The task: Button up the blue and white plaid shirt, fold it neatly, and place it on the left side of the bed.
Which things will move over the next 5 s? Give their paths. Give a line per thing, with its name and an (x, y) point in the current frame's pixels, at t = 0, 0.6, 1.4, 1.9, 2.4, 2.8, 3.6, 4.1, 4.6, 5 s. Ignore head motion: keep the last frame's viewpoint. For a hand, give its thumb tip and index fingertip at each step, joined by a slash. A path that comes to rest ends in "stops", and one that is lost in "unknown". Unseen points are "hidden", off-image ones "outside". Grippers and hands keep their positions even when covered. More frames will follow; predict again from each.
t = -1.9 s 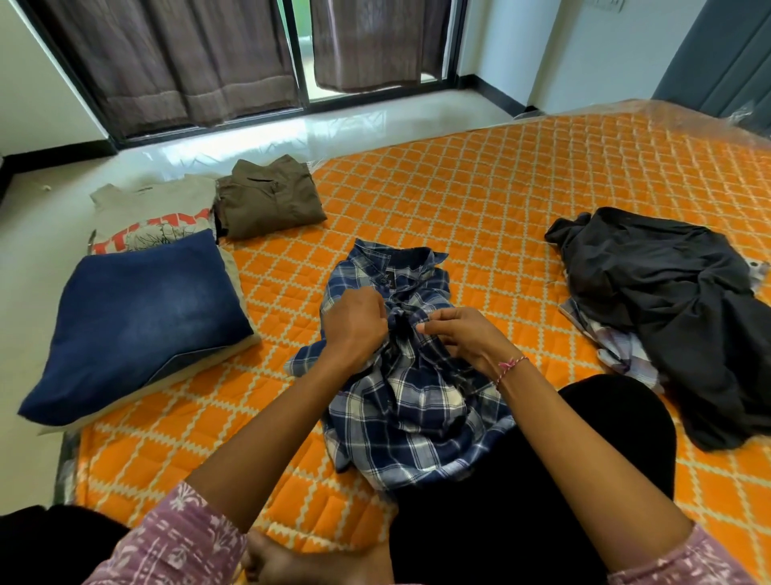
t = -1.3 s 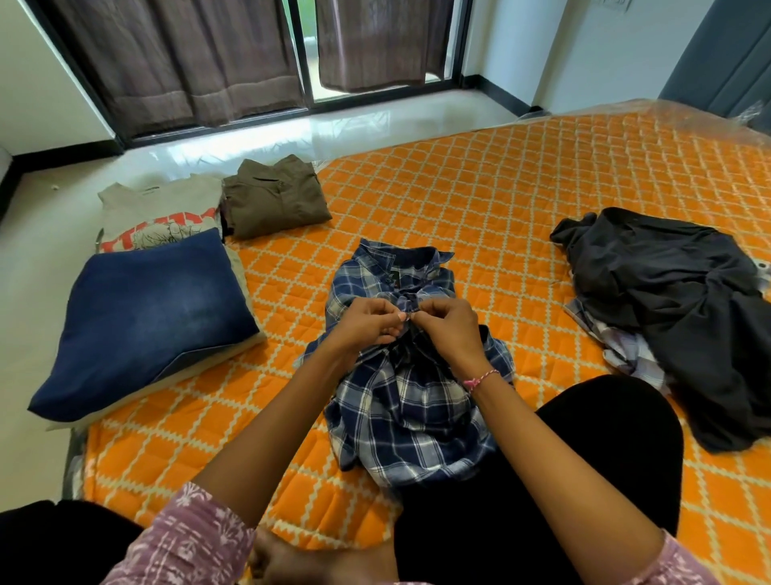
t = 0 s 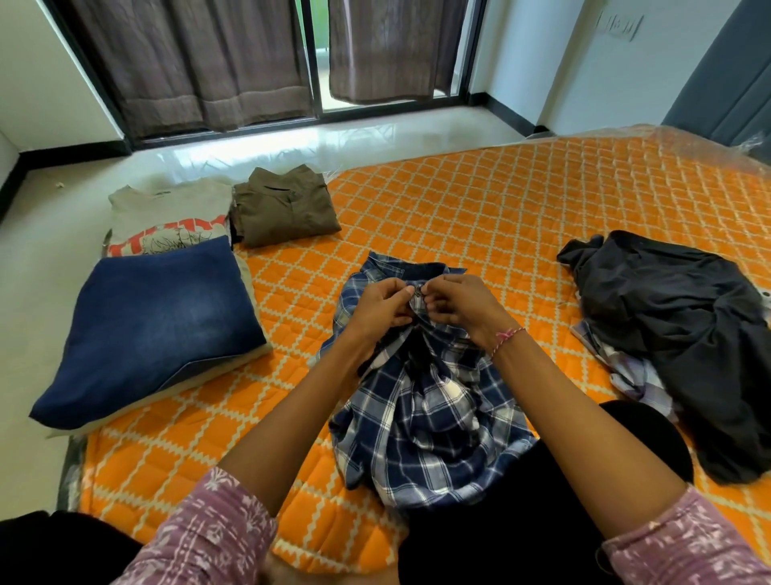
blue and white plaid shirt: (424, 380) (425, 374) (428, 358) (415, 384) (404, 376) (405, 375) (410, 380) (411, 378) (409, 384) (409, 385)
left hand: (413, 289)/(412, 296) (388, 313)/(383, 327) (372, 219)/(365, 227) (398, 354)/(396, 318) (386, 433)/(366, 397) (395, 439)/(385, 408) (403, 396)/(403, 407) (407, 379)/(404, 388) (404, 362)/(405, 368) (403, 363)/(408, 376)
right hand: (424, 286)/(423, 295) (424, 267)/(428, 283) (490, 237)/(496, 258) (444, 337)/(436, 317) (422, 420)/(434, 413) (417, 397)/(426, 405) (424, 392)/(430, 400) (430, 375)/(433, 386) (409, 374)/(420, 385) (414, 372)/(415, 382)

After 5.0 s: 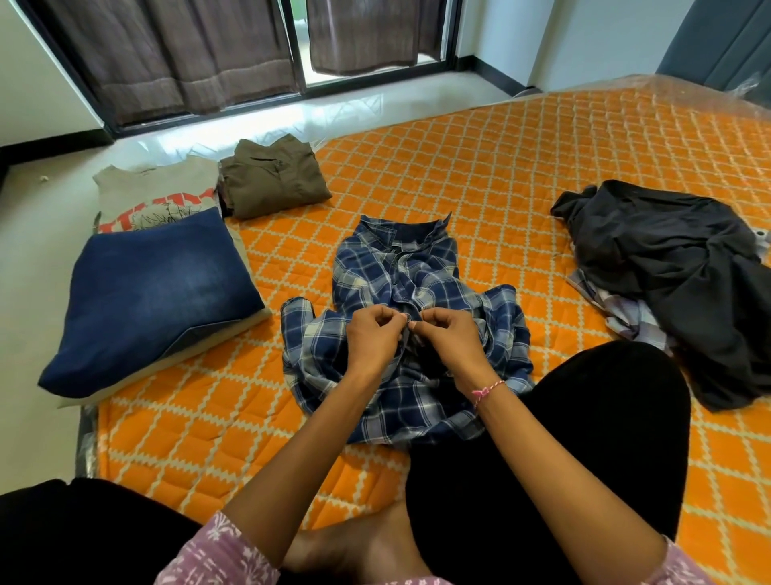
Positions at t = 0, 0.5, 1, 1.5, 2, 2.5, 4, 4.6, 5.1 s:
left hand: (400, 314)/(405, 325) (408, 315)/(411, 320) (411, 270)/(416, 282) (415, 271)/(408, 273) (385, 268)/(369, 271) (363, 324)/(338, 330) (395, 314)/(388, 317) (395, 310)/(392, 316) (410, 291)/(410, 299)
right hand: (411, 323)/(412, 332) (421, 318)/(417, 324) (419, 274)/(420, 283) (427, 211)/(425, 217) (409, 227)/(406, 234) (472, 266)/(482, 273) (418, 304)/(432, 319) (433, 307)/(435, 308) (423, 295)/(438, 301)

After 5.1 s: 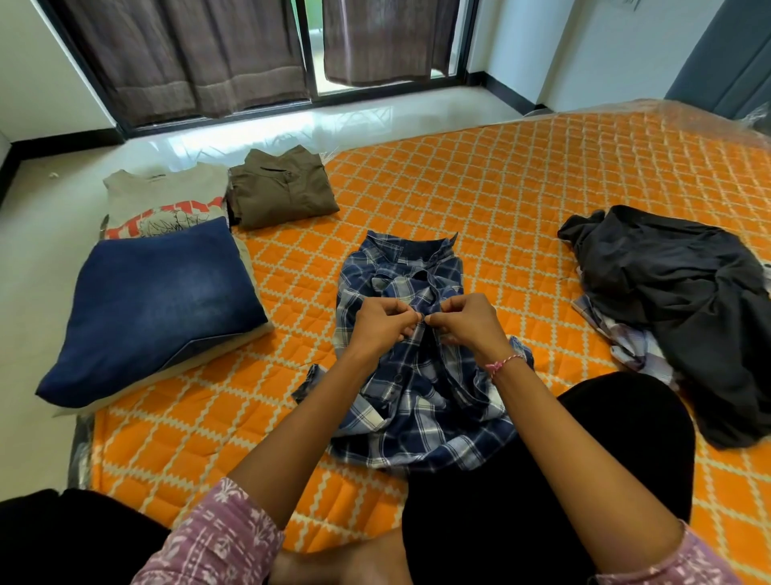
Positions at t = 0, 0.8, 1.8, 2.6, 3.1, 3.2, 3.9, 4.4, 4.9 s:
left hand: (416, 313)/(415, 322) (423, 288)/(421, 300) (411, 333)/(413, 333) (429, 292)/(431, 300) (444, 276)/(443, 286) (444, 276)/(441, 286) (442, 292)/(440, 300) (450, 290)/(449, 295) (442, 261)/(440, 276)
right hand: (428, 318)/(443, 325) (432, 298)/(432, 310) (440, 289)/(447, 297) (447, 306)/(451, 302) (454, 285)/(457, 280) (453, 286)/(457, 281) (455, 297)/(467, 294) (456, 294)/(459, 289) (450, 271)/(482, 267)

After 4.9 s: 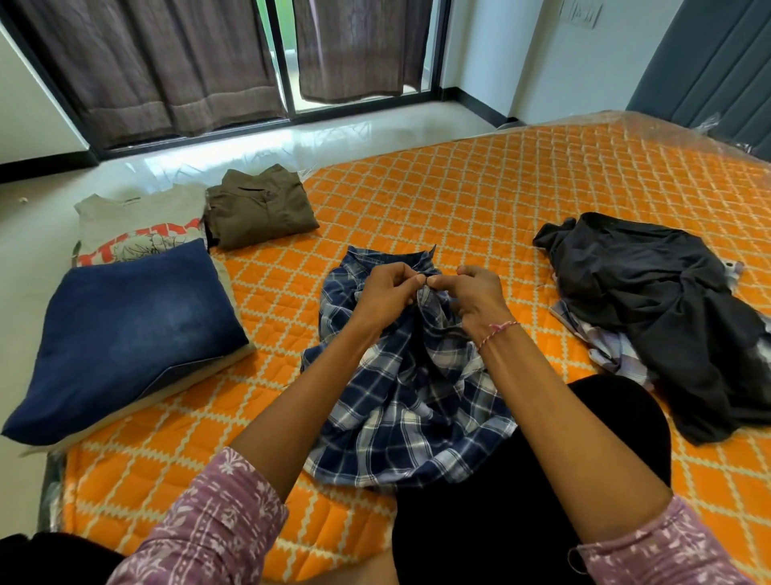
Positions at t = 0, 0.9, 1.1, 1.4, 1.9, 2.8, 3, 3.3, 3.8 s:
blue and white plaid shirt: (407, 372) (407, 369) (405, 369) (403, 372) (399, 374) (395, 335) (397, 328) (402, 309) (408, 296)
left hand: (420, 274)/(419, 289) (409, 281)/(412, 296) (409, 281)/(416, 290) (415, 344)/(415, 334) (349, 283)/(340, 278) (361, 218)/(359, 226) (343, 204)/(356, 205) (359, 154)/(369, 155) (411, 105)/(417, 106)
right hand: (429, 283)/(459, 279) (426, 280)/(442, 280) (417, 281)/(434, 282) (413, 317)/(420, 313) (443, 278)/(449, 281) (397, 231)/(398, 243) (415, 215)/(419, 207) (445, 176)/(451, 168) (420, 105)/(419, 129)

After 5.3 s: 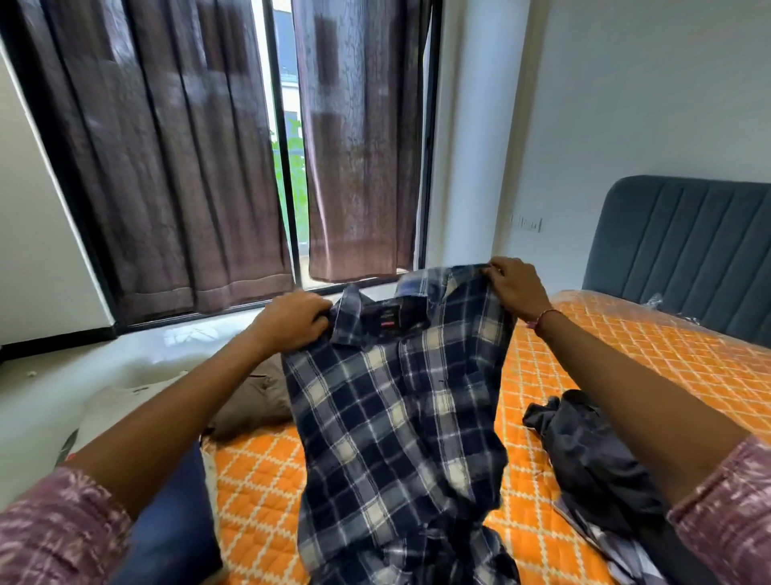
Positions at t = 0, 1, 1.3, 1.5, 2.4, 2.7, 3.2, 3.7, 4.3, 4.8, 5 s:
blue and white plaid shirt: (401, 428) (391, 368) (394, 326) (405, 358) (416, 388) (407, 368) (426, 256) (403, 422) (404, 423) (404, 435) (403, 435)
left hand: (327, 303)/(321, 310) (291, 210)/(298, 217) (294, 176)/(304, 178) (297, 225)/(305, 235) (331, 310)/(342, 321) (351, 263)/(361, 273) (340, 218)/(334, 192) (325, 498)/(319, 458) (364, 501)/(360, 511) (380, 554)/(356, 540) (381, 563)/(356, 541)
right hand: (486, 263)/(491, 281) (507, 202)/(501, 208) (502, 163)/(491, 151) (511, 199)/(507, 199) (480, 293)/(474, 298) (470, 253)/(458, 248) (515, 200)/(503, 173) (504, 487)/(482, 443) (460, 496)/(457, 503) (440, 554)/(444, 555) (430, 537)/(456, 519)

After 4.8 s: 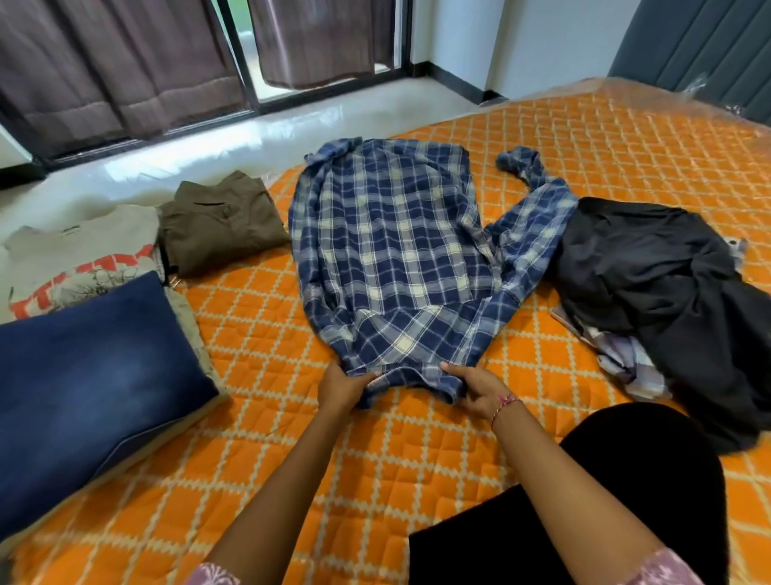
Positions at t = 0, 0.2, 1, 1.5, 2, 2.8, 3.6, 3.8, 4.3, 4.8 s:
blue and white plaid shirt: (398, 259) (397, 259) (398, 265) (394, 255) (398, 269) (403, 322) (394, 281) (397, 280) (397, 258) (402, 273)
left hand: (379, 369)/(354, 358) (382, 378)/(354, 361) (345, 401)/(346, 407) (327, 379)/(331, 374) (364, 398)/(346, 397) (365, 444)/(316, 407) (249, 257)/(270, 257) (276, 254)/(284, 256) (300, 278)/(301, 291) (340, 319)/(328, 283)
right hand: (438, 364)/(442, 364) (429, 353)/(456, 335) (458, 390)/(456, 390) (461, 382)/(460, 381) (447, 412)/(457, 409) (473, 422)/(499, 428) (332, 271)/(337, 266) (319, 244)/(322, 251) (293, 222)/(292, 242) (422, 184)/(414, 170)

